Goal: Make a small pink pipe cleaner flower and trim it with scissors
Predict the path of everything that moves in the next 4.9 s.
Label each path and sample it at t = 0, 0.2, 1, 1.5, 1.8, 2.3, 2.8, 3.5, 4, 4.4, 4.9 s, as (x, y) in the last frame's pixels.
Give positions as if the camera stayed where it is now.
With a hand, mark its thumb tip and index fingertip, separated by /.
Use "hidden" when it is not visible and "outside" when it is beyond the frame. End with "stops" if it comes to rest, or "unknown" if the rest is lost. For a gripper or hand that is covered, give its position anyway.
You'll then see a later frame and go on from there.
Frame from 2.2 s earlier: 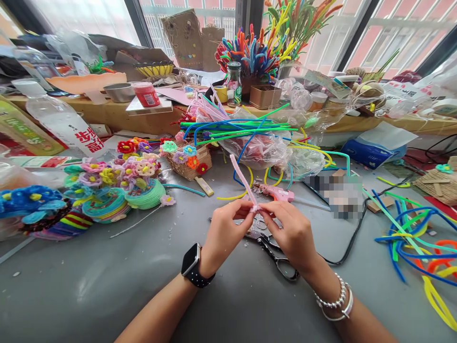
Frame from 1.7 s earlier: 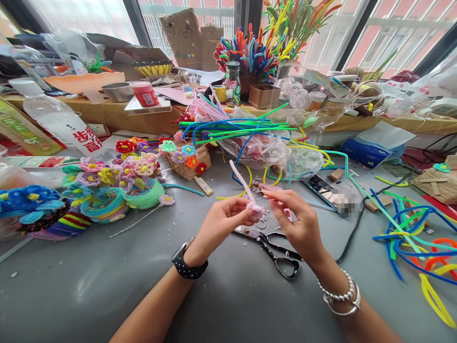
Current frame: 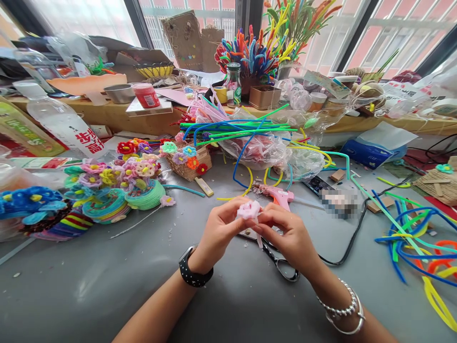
pink pipe cleaner flower: (251, 215) (256, 215) (242, 216) (236, 201) (226, 197) (221, 195) (230, 196) (239, 194) (228, 190) stops
small silver scissors: (260, 226) (260, 226) (260, 226) (260, 226) (260, 226) (254, 218) (263, 210) (254, 210) (259, 210) (247, 243) (247, 244)
left hand: (256, 219)/(260, 213) (253, 210)/(259, 212) (243, 200)/(245, 203) (238, 196)/(241, 194) (225, 187)/(230, 190) (223, 185)/(231, 185) (228, 188)/(237, 187) (244, 200)/(247, 198) (230, 191)/(233, 190) (226, 188)/(229, 186) (227, 188)/(231, 187)
right hand: (255, 226)/(256, 232) (256, 222)/(260, 232) (245, 233)/(250, 236) (261, 211)/(263, 218) (266, 221)/(265, 219) (272, 224)/(267, 222) (253, 218)/(264, 228) (244, 224)/(257, 237) (264, 217)/(254, 233) (254, 262)/(243, 270) (250, 269)/(244, 273)

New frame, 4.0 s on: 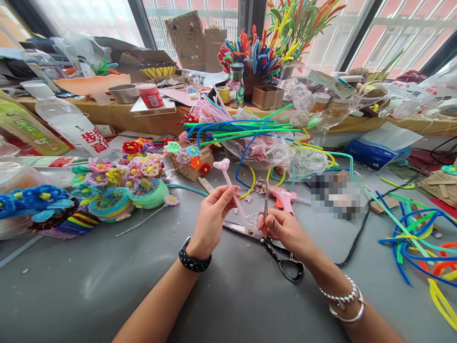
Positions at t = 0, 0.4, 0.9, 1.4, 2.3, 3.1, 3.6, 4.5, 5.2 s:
pink pipe cleaner flower: (232, 190) (229, 189) (230, 189) (231, 189) (232, 191) (230, 190) (218, 182) (231, 188) (228, 185)
small silver scissors: (266, 210) (254, 242) (253, 242) (251, 245) (251, 245) (248, 243) (250, 232) (253, 236) (252, 238)
left hand: (234, 190)/(237, 189) (230, 188)/(233, 185) (231, 188)/(235, 187) (232, 188)/(236, 187) (232, 189)/(236, 188) (231, 188)/(234, 187) (218, 183)/(221, 180) (235, 191)/(236, 184) (232, 189)/(233, 182)
right hand: (268, 217)/(258, 232) (258, 261)/(247, 269) (255, 268)/(248, 272) (255, 276)/(246, 273) (263, 276)/(245, 274) (254, 271)/(248, 274) (248, 243)/(256, 262) (270, 258)/(253, 272) (269, 262)/(255, 272)

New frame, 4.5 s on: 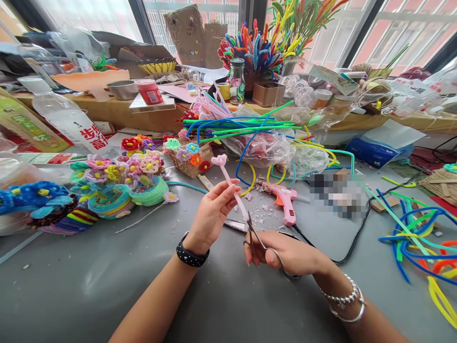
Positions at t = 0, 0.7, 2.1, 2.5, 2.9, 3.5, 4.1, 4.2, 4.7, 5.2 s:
pink pipe cleaner flower: (231, 185) (227, 182) (214, 177) (222, 179) (227, 180) (217, 178) (223, 180) stops
left hand: (235, 188)/(236, 182) (232, 187)/(233, 180) (219, 181)/(219, 174) (227, 185)/(228, 179) (235, 188)/(236, 181) (225, 183)/(225, 177) (233, 187)/(233, 181) stops
right hand: (270, 255)/(252, 269) (269, 260)/(254, 269) (248, 241)/(268, 253) (261, 244)/(256, 254) (259, 254)/(257, 258) (246, 239)/(266, 249) (255, 246)/(262, 253) (249, 246)/(262, 252) (255, 243)/(264, 252) (255, 240)/(259, 254)

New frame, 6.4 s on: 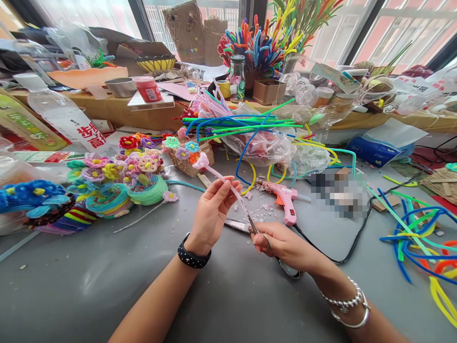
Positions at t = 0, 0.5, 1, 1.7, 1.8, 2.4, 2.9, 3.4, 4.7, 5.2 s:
pink pipe cleaner flower: (221, 178) (229, 181) (225, 181) (229, 181) (229, 181) (230, 182) (227, 182) (221, 180) (230, 182) (229, 181)
left hand: (229, 184)/(230, 179) (240, 191)/(240, 188) (235, 188)/(235, 184) (241, 192)/(243, 187) (241, 191)/(243, 187) (240, 191)/(242, 187) (237, 190)/(238, 186) (233, 187)/(234, 183) (236, 189)/(237, 187) (235, 188)/(235, 187)
right hand: (253, 234)/(261, 251) (262, 240)/(256, 261) (255, 234)/(262, 251) (266, 240)/(262, 254) (267, 242)/(262, 255) (257, 248)/(266, 254) (259, 241)/(260, 255) (251, 232)/(262, 249) (258, 240)/(262, 256) (253, 236)/(259, 254)

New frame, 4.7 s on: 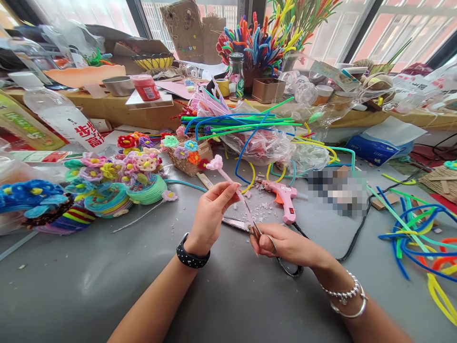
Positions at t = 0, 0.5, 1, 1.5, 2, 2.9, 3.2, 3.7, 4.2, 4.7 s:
small silver scissors: (256, 229) (254, 229) (254, 228) (256, 227) (256, 227) (255, 221) (255, 220) (256, 220) (258, 216) (262, 209)
left hand: (235, 188)/(236, 186) (234, 187)/(234, 185) (235, 187)/(235, 186) (239, 190)/(240, 188) (241, 191)/(242, 190) (239, 190)/(239, 190) (240, 192)/(242, 192) (242, 193)/(244, 194) (234, 187)/(235, 186) (227, 182)/(229, 181)
right hand: (257, 238)/(261, 255) (253, 234)/(258, 252) (254, 235)/(259, 252) (256, 236)/(259, 253) (256, 234)/(259, 253) (255, 232)/(261, 249) (256, 233)/(262, 249) (255, 231)/(259, 248) (256, 225)/(263, 241) (264, 215)/(265, 238)

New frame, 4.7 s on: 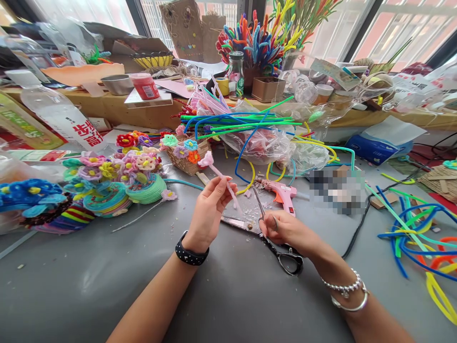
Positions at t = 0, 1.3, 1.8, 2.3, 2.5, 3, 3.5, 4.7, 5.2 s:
pink pipe cleaner flower: (221, 177) (228, 182) (242, 194) (235, 191) (236, 192) (243, 192) (226, 173) (215, 173) (224, 166)
small silver scissors: (261, 209) (267, 205) (270, 205) (272, 206) (274, 206) (281, 202) (263, 211) (260, 223) (260, 223)
left hand: (226, 182)/(229, 180) (231, 184)/(237, 186) (244, 192)/(247, 205) (237, 188)/(239, 201) (241, 189)/(241, 203) (238, 198)/(241, 203) (231, 193)/(224, 194) (233, 195)/(210, 198) (245, 189)/(223, 193)
right hand: (263, 215)/(265, 237) (282, 191)/(268, 235) (294, 189)/(279, 236) (293, 191)/(279, 244) (299, 193)/(280, 245) (303, 196)/(274, 230) (259, 223)/(263, 213) (263, 178)/(252, 186) (246, 193)/(243, 201)

